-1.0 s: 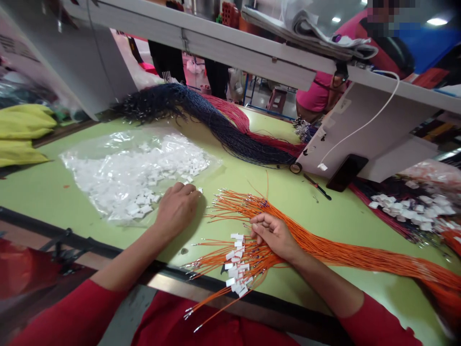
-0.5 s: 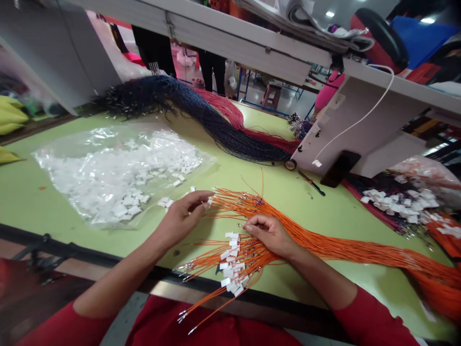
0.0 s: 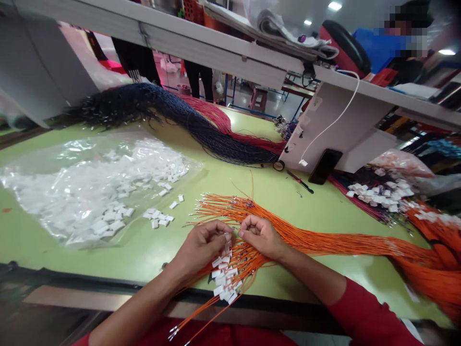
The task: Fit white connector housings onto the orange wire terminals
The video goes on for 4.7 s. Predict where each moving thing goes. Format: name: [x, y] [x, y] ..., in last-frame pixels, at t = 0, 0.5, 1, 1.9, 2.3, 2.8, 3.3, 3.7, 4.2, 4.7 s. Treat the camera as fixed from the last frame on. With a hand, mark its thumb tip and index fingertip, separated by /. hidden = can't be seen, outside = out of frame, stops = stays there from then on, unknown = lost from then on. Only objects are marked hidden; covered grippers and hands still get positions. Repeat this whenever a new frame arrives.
white connector housing: [174, 205] [174, 205] [174, 205] [174, 205] [174, 205] [174, 205] [192, 215] [207, 223] [226, 233] [230, 237]
left hand: [235, 236]/[232, 237] [234, 233]/[233, 236] [235, 236]/[234, 239] [234, 230]/[231, 230] [233, 230]/[230, 231] [237, 236]/[232, 238] [177, 210]/[179, 209] [171, 203]/[172, 206] [226, 235]/[226, 234] [227, 237]/[231, 240]
right hand: [235, 234]/[243, 233] [233, 237]/[241, 235] [235, 234]/[241, 235] [237, 234]/[242, 234] [237, 234]/[243, 235] [237, 238]/[239, 241] [238, 226]/[237, 228] [236, 228]/[237, 228] [235, 234]/[237, 236] [235, 239]/[236, 242]

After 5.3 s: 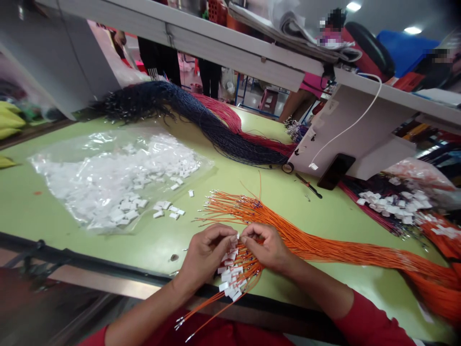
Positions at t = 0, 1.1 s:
orange wire with metal terminal: [243, 236] [248, 226]
left hand: [235, 236]/[238, 239] [220, 208]/[226, 211]
right hand: [242, 239]/[241, 245] [249, 228]/[245, 228]

